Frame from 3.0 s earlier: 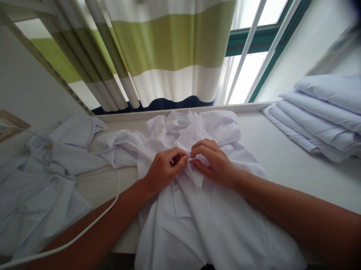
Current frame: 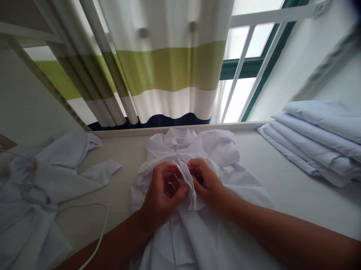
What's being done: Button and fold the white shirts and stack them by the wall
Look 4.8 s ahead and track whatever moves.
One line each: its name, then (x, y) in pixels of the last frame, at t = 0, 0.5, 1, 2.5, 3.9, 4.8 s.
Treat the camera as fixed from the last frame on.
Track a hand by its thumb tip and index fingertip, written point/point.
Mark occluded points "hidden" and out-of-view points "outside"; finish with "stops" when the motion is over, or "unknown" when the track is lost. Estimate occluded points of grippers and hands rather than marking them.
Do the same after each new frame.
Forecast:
white long-sleeved button shirt: (196, 210) (199, 213) (200, 216) stops
left hand: (184, 185)/(174, 166) (179, 178)/(178, 171) (176, 181)/(173, 186) (174, 173)/(175, 181) (174, 166)/(171, 166) (179, 175)/(177, 174)
right hand: (187, 176)/(187, 169) (188, 192)/(182, 173) (194, 190)/(197, 192) (192, 181)/(186, 184) (205, 164)/(196, 161) (204, 164)/(199, 160)

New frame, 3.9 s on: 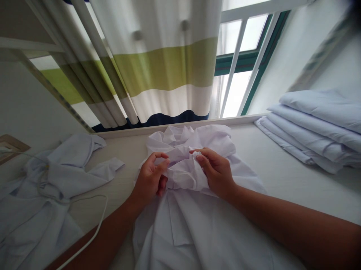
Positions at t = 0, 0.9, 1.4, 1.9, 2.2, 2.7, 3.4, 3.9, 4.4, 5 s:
left hand: (169, 159)/(168, 160) (174, 167)/(173, 167) (173, 168)/(180, 168) (181, 172)/(179, 166) (179, 171)/(176, 165) (180, 171)/(176, 167) (180, 172)/(177, 168) (180, 172)/(178, 168) (181, 174)/(178, 166) (181, 175)/(178, 168)
right hand: (197, 156)/(190, 154) (197, 156)/(193, 153) (180, 185)/(180, 181) (181, 178)/(186, 177) (179, 178)/(187, 176) (179, 178)/(187, 178) (180, 178)/(185, 178) (180, 178)/(187, 178) (180, 177)/(178, 169) (181, 177)/(183, 174)

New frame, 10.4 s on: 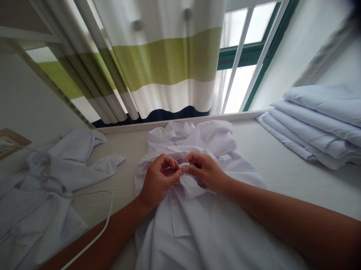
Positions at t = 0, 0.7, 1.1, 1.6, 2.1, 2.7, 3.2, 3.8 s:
left hand: (184, 170)/(174, 168) (182, 167)/(172, 168) (181, 168)/(173, 168) (181, 167)/(172, 169) (179, 172)/(176, 175) (184, 168)/(184, 165) (183, 167)/(180, 169) (181, 164)/(179, 168)

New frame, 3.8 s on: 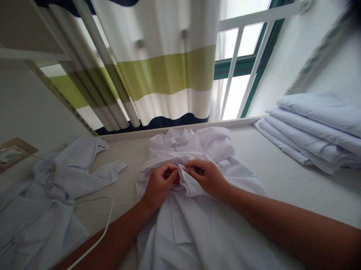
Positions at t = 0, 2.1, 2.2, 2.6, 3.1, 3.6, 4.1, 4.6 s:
white long-sleeved button shirt: (195, 203) (193, 192) (196, 196) (188, 219) (194, 237) (194, 237) outside outside
right hand: (184, 170)/(182, 170) (262, 256)/(260, 225) outside/(245, 252) outside outside outside outside unknown

